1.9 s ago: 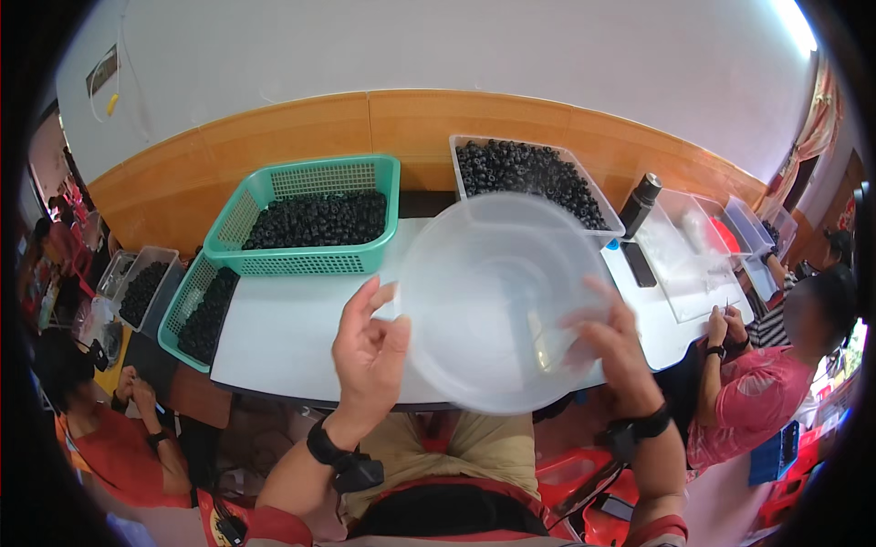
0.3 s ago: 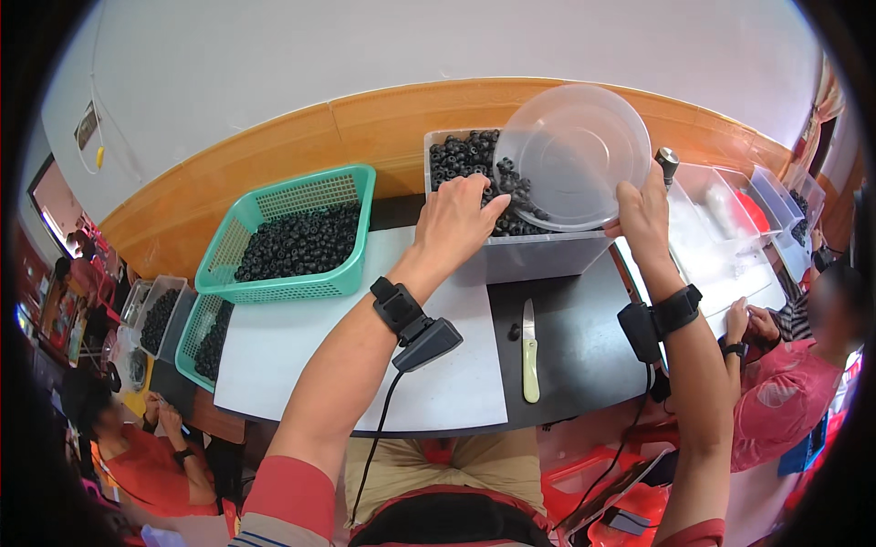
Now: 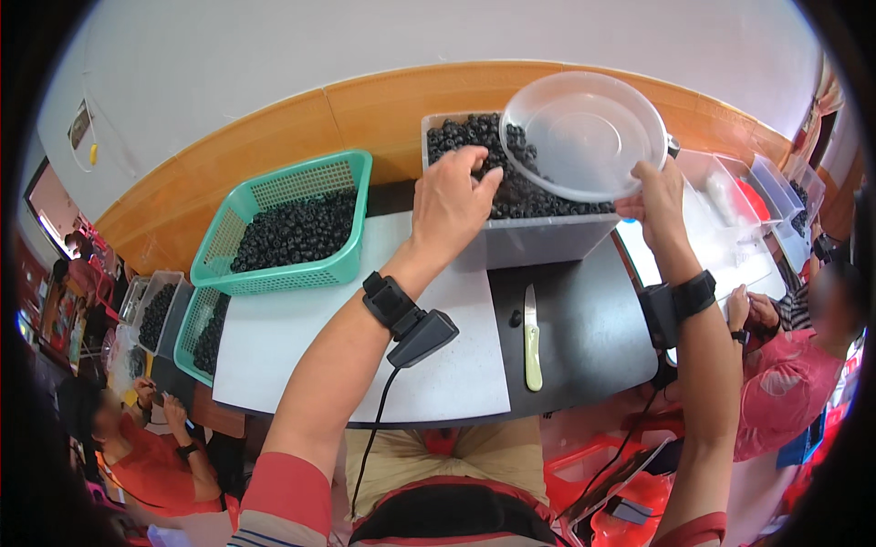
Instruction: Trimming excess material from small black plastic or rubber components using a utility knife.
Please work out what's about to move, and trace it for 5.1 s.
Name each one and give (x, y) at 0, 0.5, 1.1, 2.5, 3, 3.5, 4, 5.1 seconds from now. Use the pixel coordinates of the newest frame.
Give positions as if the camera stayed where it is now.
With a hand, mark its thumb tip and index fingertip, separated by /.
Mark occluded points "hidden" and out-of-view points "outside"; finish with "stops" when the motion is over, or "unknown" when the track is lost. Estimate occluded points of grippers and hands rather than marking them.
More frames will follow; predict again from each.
round clear plastic dish: (583, 137) (540, 144) (485, 149) (466, 100) (486, 91) (436, 82) (364, 86) (427, 92)
small cluster of black parts: (520, 148) (476, 163) (423, 174) (478, 163) (481, 173) hidden hidden hidden
left hand: (499, 175)/(481, 158) (467, 155)/(461, 164) (402, 164)/(404, 172) (440, 169)/(404, 149) (455, 168)/(421, 142) (401, 152)/(366, 123) (368, 155)/(332, 144) (401, 158)/(369, 119)
right hand: (638, 166)/(636, 156) (612, 164)/(606, 165) (525, 312)/(523, 294) (502, 180)/(512, 161) (501, 180)/(501, 165) (513, 156)/(522, 139) (464, 148)/(467, 125) (485, 154)/(495, 154)

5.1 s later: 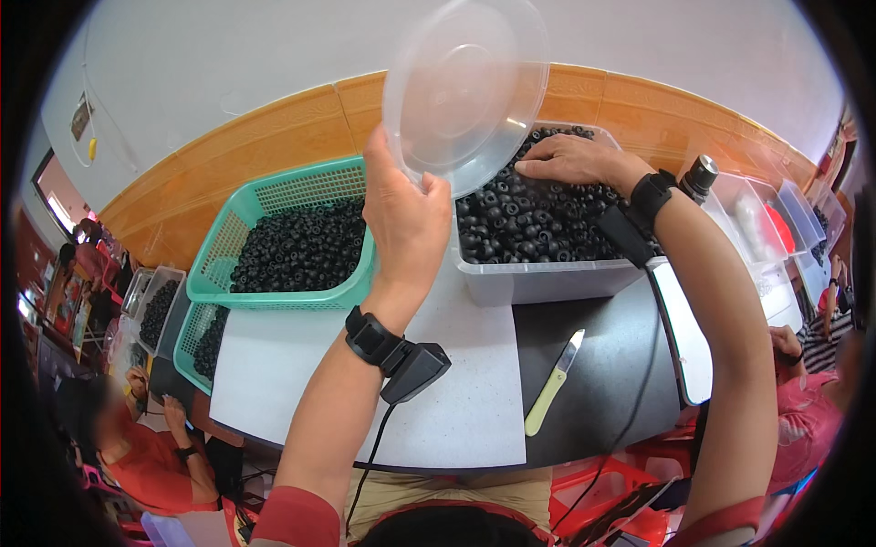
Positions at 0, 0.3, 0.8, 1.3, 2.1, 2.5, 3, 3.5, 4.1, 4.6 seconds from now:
round clear plastic dish: (465, 96) (500, 97) (510, 104) (504, 113) (473, 126) (472, 140) (485, 152) (411, 231) (377, 411) (389, 397)
handful of black parts: hidden hidden (558, 186) (538, 171) (506, 141) (502, 154) (495, 169) (373, 298) (345, 468) (356, 456)
left hand: (430, 174)/(392, 124) (453, 172)/(433, 107) (473, 184)/(456, 131) (482, 189)/(458, 166) (467, 165)/(467, 170) (450, 175)/(449, 179) (450, 201)/(443, 205) (367, 315)/(369, 308) (349, 463)/(351, 438) (363, 448)/(370, 426)
right hand: (526, 171)/(535, 168) (561, 183)/(563, 145) (577, 226)/(575, 161) (545, 200)/(550, 150) (491, 136)/(494, 96) (520, 99)/(525, 97) (621, 154)/(620, 159) (592, 331)/(592, 323) (566, 382)/(570, 369) (553, 395)/(557, 375)

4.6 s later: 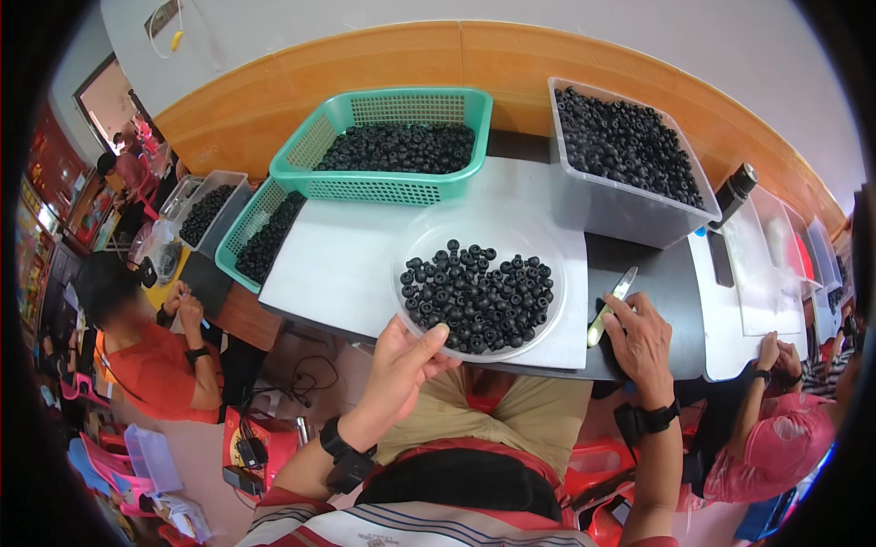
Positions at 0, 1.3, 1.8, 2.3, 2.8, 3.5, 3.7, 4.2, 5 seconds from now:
knife with pale green handle: (612, 305) (627, 312) (633, 309) (651, 315) (555, 334) (507, 351) (504, 352) (501, 351) (499, 361)
small black round part: hidden hidden hidden (460, 287) (470, 302) (468, 315) (466, 315) (459, 319) (462, 323)
left hand: (442, 330)/(445, 316) (441, 290)/(441, 271) (443, 296)/(442, 280) (461, 300)/(462, 282) (461, 306)/(469, 292) (449, 322)/(461, 302) (446, 323)/(457, 302) (444, 327)/(456, 306) (447, 331)/(457, 313)
right hand: (608, 318)/(613, 301) (619, 316)/(629, 306) (627, 315)/(640, 304) (654, 320)/(656, 327) (567, 347)/(565, 334) (514, 362)/(517, 342) (510, 364)/(515, 342) (505, 366)/(513, 343) (507, 379)/(513, 347)

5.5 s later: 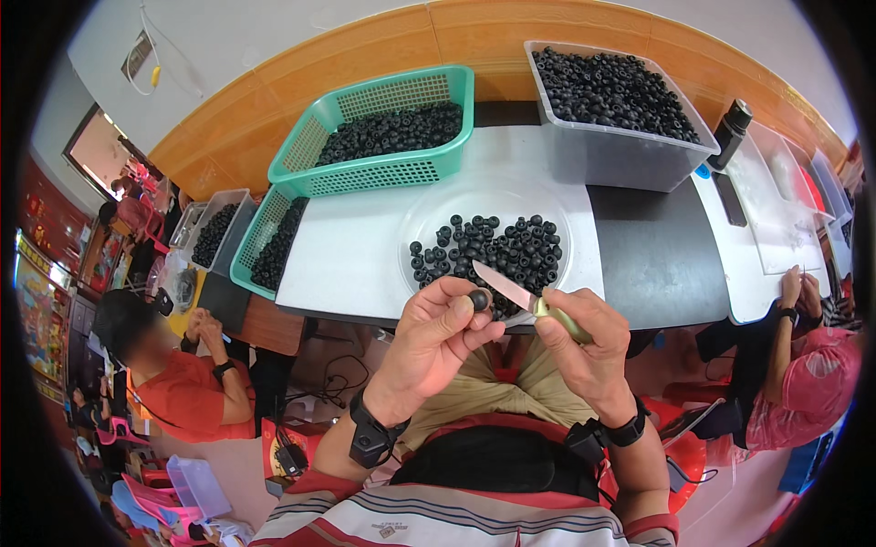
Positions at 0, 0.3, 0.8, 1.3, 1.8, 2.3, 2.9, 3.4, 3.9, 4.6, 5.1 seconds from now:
knife with pale green handle: (535, 304) (563, 311) (598, 316) (590, 326) (592, 330) (586, 329) (520, 344) (522, 346) (532, 355) (552, 348) (593, 342)
small black round part: (478, 299) (451, 271) (389, 141) hidden hidden hidden hidden hidden hidden hidden hidden
small black round part: hidden hidden hidden hidden hidden (449, 260) (483, 312) (484, 317) (486, 323) (491, 327) (489, 309)
left hand: (461, 306)/(470, 293) (439, 278)/(439, 265) (389, 150)/(382, 141) (426, 266)/(429, 249) (438, 267)/(439, 251) (444, 275)/(449, 254) (467, 317)/(479, 305) (465, 336)/(481, 328) (467, 325)/(481, 310) (474, 331)/(483, 315) (472, 313)/(485, 292)
right hand: (537, 326)/(546, 293) (567, 331)/(573, 306) (599, 330)/(604, 308) (594, 340)/(596, 318) (596, 347)/(597, 326) (591, 346)/(591, 323) (524, 363)/(530, 331) (531, 360)/(534, 334) (538, 376)/(542, 343) (558, 366)/(561, 334) (593, 358)/(598, 334)

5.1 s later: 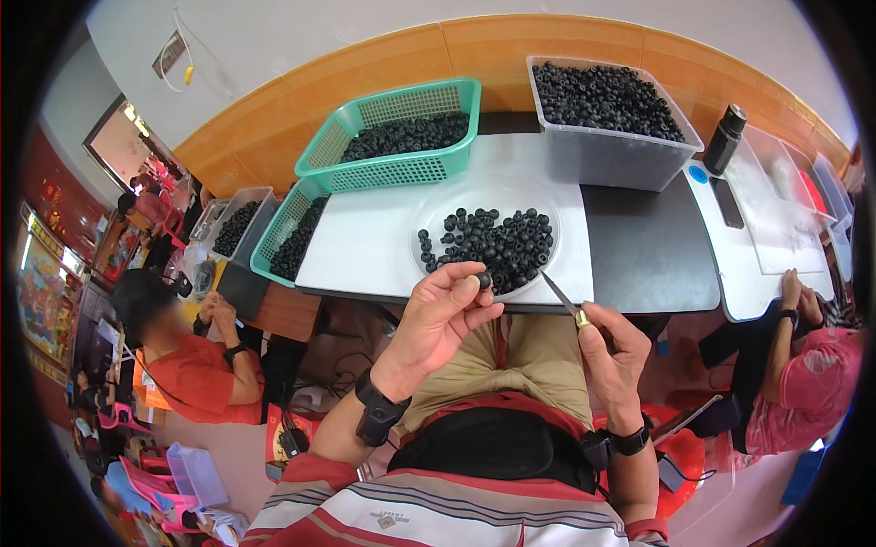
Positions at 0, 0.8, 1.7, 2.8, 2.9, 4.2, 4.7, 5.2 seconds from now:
knife with pale green handle: (579, 316) (624, 329) (609, 326) (560, 296) (545, 291) (528, 272) (508, 293) (548, 283)
small black round part: hidden hidden hidden (454, 248) (457, 247) (455, 267) (469, 270) (452, 249)
left hand: (468, 282)/(480, 266) (387, 165)/(382, 156) (424, 245)/(428, 233) (444, 246)/(455, 236) (442, 246)/(455, 238) (442, 268)/(453, 259) (454, 279)/(460, 271) (439, 249)/(442, 244)
right hand: (579, 330)/(584, 309) (623, 342)/(625, 329) (610, 336)/(613, 321) (564, 310)/(564, 292) (550, 304)/(551, 285) (536, 284)/(537, 264) (512, 306)/(517, 279) (552, 297)/(555, 278)

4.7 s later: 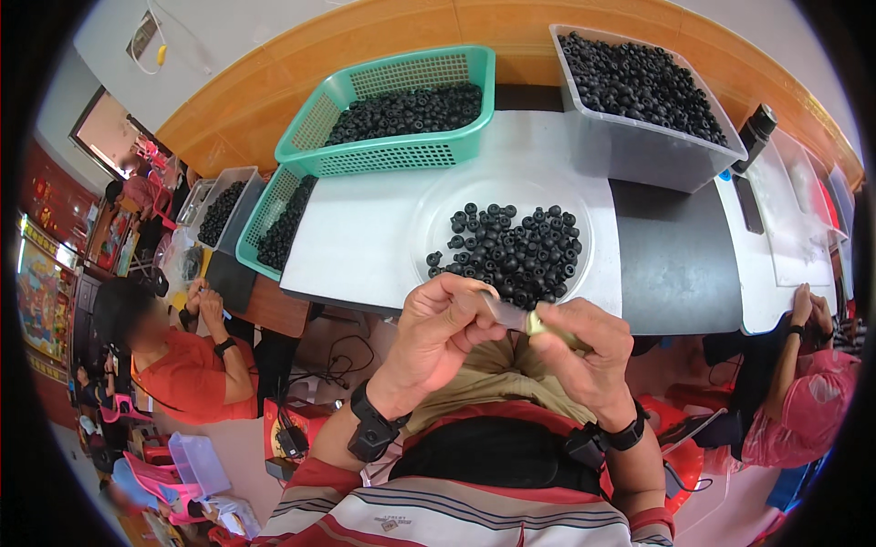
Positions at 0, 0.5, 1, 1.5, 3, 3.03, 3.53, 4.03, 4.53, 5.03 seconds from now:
knife with pale green handle: (530, 321) (574, 303) (609, 318) (603, 323) (547, 301) (547, 302) (556, 293) (557, 310) (567, 298) (601, 311)
small black round part: (485, 294) (462, 262) hidden hidden hidden hidden hidden hidden hidden hidden
small black round part: hidden hidden hidden (460, 227) (512, 264) (514, 266) (514, 281) (513, 270) (514, 277) (441, 187)
left hand: (465, 307)/(473, 293) (446, 262)/(450, 254) (413, 166)/(407, 148) (451, 235)/(460, 223) (493, 266)/(504, 251) (495, 268)/(508, 251) (494, 286)/(511, 268) (493, 276)/(506, 259) (498, 278)/(513, 265) (431, 192)/(431, 181)
right hand: (533, 336)/(541, 305) (578, 319)/(582, 298) (609, 332)/(613, 314) (607, 337)/(611, 317) (550, 318)/(558, 291) (550, 318)/(559, 291) (557, 316)/(567, 291) (560, 330)/(570, 300) (565, 321)/(576, 294) (601, 324)/(608, 305)

